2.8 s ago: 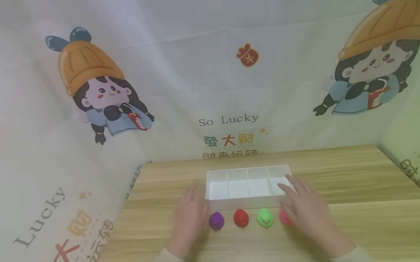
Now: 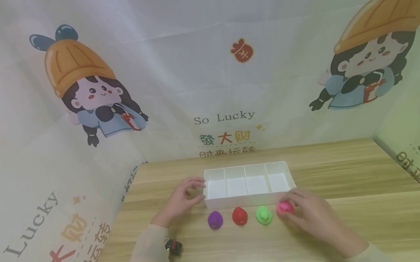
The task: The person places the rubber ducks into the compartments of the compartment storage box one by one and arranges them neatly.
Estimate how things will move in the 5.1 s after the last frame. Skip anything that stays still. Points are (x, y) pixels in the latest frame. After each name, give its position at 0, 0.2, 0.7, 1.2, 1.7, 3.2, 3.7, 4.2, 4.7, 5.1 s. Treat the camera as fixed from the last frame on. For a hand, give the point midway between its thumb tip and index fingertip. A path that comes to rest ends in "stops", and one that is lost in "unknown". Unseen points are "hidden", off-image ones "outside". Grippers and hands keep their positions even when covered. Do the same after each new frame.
pink rubber duck: (285, 208) (282, 206) (276, 202) (267, 198) (258, 195) (239, 189) (234, 188) (228, 186) (221, 187) (218, 187)
right hand: (269, 202) (268, 200) (263, 198) (254, 194) (246, 191) (228, 185) (223, 184) (218, 183) (212, 183) (209, 184)

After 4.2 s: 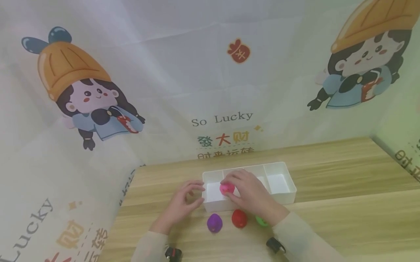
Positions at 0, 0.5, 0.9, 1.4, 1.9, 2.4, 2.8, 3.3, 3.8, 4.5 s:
pink rubber duck: (227, 188) (219, 189) (217, 189) (216, 189) (217, 189) stops
right hand: (217, 185) (210, 185) (208, 186) (207, 186) (208, 186) (208, 186) (208, 187) (206, 186) (211, 183) (222, 181)

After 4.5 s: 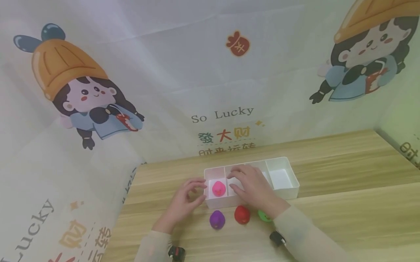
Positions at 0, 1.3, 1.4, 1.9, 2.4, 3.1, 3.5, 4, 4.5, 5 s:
right hand: (223, 178) (235, 181) (236, 181) (240, 184) (246, 186) (254, 190) (257, 192) (260, 197) (260, 201) (261, 206)

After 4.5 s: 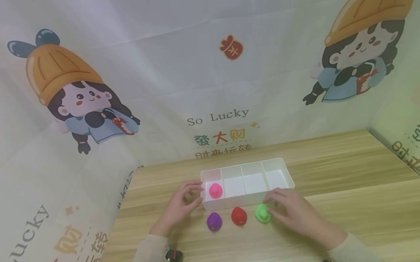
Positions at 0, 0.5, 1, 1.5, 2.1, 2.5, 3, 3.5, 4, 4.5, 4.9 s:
green rubber duck: (263, 213) (263, 213) (264, 213) (263, 214) (263, 214) (264, 214) (262, 213) (259, 211) (257, 207) (253, 202) (250, 198)
right hand: (256, 202) (257, 207) (256, 209) (256, 210) (255, 210) (256, 209) (254, 209) (251, 207) (249, 203) (246, 198) (243, 194)

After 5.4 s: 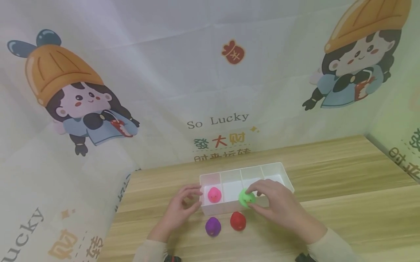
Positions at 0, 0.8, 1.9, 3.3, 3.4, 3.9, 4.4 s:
green rubber duck: (247, 198) (241, 192) (236, 190) (231, 189) stops
right hand: (240, 194) (234, 188) (228, 184) (225, 185) stops

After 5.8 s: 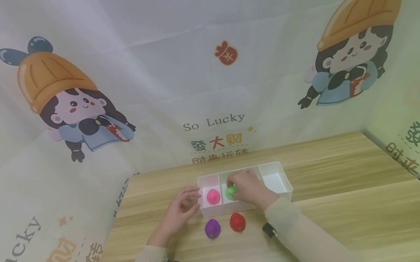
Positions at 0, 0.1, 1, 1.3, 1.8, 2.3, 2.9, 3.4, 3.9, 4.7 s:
right hand: (224, 188) (223, 187) (228, 184) (231, 186) (230, 190) (231, 195) (229, 204) (228, 212) (230, 218) (231, 219)

